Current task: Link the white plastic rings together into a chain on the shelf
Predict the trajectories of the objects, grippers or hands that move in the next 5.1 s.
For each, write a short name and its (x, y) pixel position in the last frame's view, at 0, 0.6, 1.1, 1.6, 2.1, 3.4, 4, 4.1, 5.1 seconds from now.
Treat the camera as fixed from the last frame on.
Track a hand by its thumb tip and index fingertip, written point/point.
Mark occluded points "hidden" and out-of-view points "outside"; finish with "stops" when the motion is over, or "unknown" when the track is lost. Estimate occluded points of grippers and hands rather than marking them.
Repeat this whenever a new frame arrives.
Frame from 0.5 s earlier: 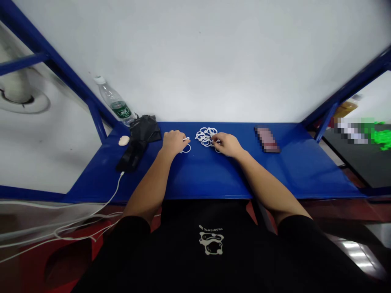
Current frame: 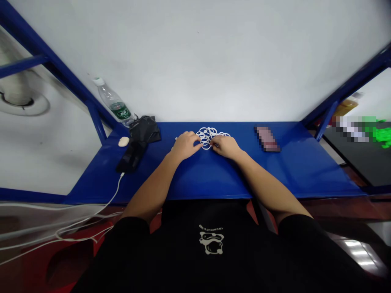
white plastic ring: (210, 142) (208, 142) (208, 141) (211, 145) (190, 144) hidden hidden hidden hidden
white plastic ring: hidden hidden hidden hidden hidden (204, 140) (202, 141) (201, 141) (195, 143)
left hand: (201, 144)/(199, 142) (203, 144)/(205, 145) (202, 141)/(202, 144) (210, 146)/(205, 149) (194, 144)/(185, 146) (201, 137)/(205, 136) (197, 139)/(204, 138) (196, 139)/(203, 138) (196, 142)/(201, 139)
right hand: (215, 146)/(210, 146) (212, 143)/(208, 140) (212, 143)/(205, 141) (213, 144)/(207, 144) (211, 145)/(205, 140) (209, 149)/(202, 148) (206, 150)/(199, 147) (205, 152)/(198, 148) (210, 145)/(203, 142)

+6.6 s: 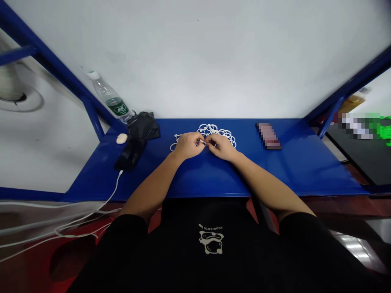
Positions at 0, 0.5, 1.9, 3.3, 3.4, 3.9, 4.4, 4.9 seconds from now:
white plastic ring: hidden hidden hidden (204, 138) (205, 138) (202, 142) (206, 156) (206, 156)
left hand: (199, 143)/(203, 141) (199, 140)/(207, 140) (194, 137)/(202, 139) (200, 134)/(204, 128) (201, 135)/(204, 130) (198, 136)/(203, 135) (193, 135)/(199, 138) (201, 145)/(204, 150)
right hand: (209, 145)/(205, 145) (211, 145)/(208, 144) (205, 148)/(199, 140) (213, 137)/(209, 137) (214, 138)/(209, 138) (209, 146)/(203, 143) (216, 139)/(213, 138) (219, 149)/(216, 149)

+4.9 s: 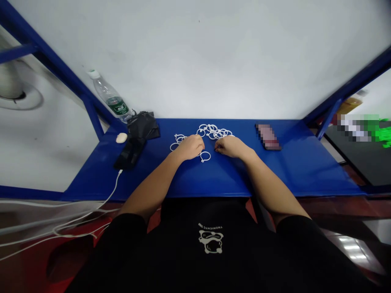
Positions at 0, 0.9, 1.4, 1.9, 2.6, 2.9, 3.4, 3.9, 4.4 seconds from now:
white plastic ring: hidden (207, 143) (209, 141) (207, 149) (206, 149) (204, 151) (202, 155) stops
left hand: (201, 145)/(204, 150) (205, 145)/(207, 139) (208, 144)/(207, 145) (210, 151)/(205, 154) (206, 151)/(206, 153) (208, 154)/(206, 151) (206, 143)/(203, 141) (199, 141)/(200, 137) (195, 132)/(196, 133)
right hand: (218, 149)/(216, 150) (211, 146)/(204, 146) (215, 142)/(206, 139) (214, 142)/(207, 135) (213, 142)/(207, 141) (211, 142)/(206, 142) (212, 143)/(207, 143) (213, 142)/(210, 146) (213, 147)/(206, 140)

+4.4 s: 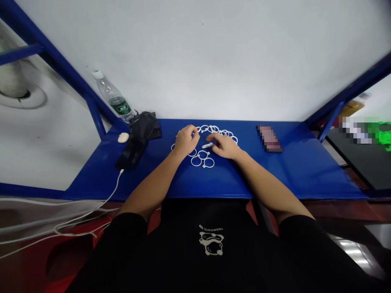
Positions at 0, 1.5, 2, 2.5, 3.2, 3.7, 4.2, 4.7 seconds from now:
white plastic ring: hidden hidden (218, 132) (214, 142) (213, 143) (216, 141) (207, 136) hidden
left hand: (196, 133)/(198, 133) (198, 137)/(204, 138) (205, 141)/(209, 138) (211, 142)/(213, 139) (210, 143)/(213, 140) (210, 144)/(212, 134) (205, 140)/(210, 133) (209, 146)/(209, 144)
right hand: (214, 147)/(207, 141) (219, 139)/(216, 135) (220, 135)/(214, 130) (213, 142)/(210, 142) (215, 145)/(207, 144) (219, 140)/(209, 138) (215, 138)/(210, 132) (222, 142)/(217, 138)

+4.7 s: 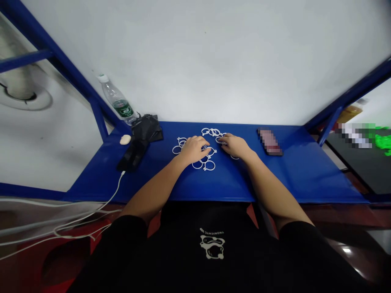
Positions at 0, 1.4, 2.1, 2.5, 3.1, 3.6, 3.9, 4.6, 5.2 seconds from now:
white plastic ring: hidden hidden (220, 144) (210, 145) (210, 143) (211, 142) (211, 145) (215, 147) (212, 151)
right hand: (223, 144)/(217, 141) (226, 140)/(219, 133) (224, 144)/(218, 143) (212, 143)/(206, 142) (211, 143)/(208, 140) (212, 144)/(208, 137) (213, 145)/(208, 141) (217, 145)/(215, 145) (229, 144)/(222, 143)

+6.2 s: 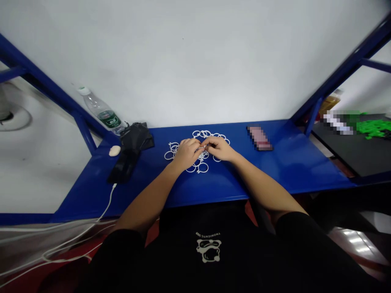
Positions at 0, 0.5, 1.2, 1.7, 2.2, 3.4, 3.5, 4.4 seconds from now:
left hand: (203, 148)/(201, 150) (203, 149)/(202, 150) (203, 149)/(198, 155) (204, 149)/(201, 152) (205, 150)/(201, 156) (209, 153)/(206, 151) stops
right hand: (206, 148)/(202, 149) (212, 146)/(203, 143) (211, 147)/(209, 147) (206, 147)/(201, 147) (209, 148)/(205, 151) (212, 151)/(213, 151) (210, 152)/(212, 152) (217, 148)/(210, 146)

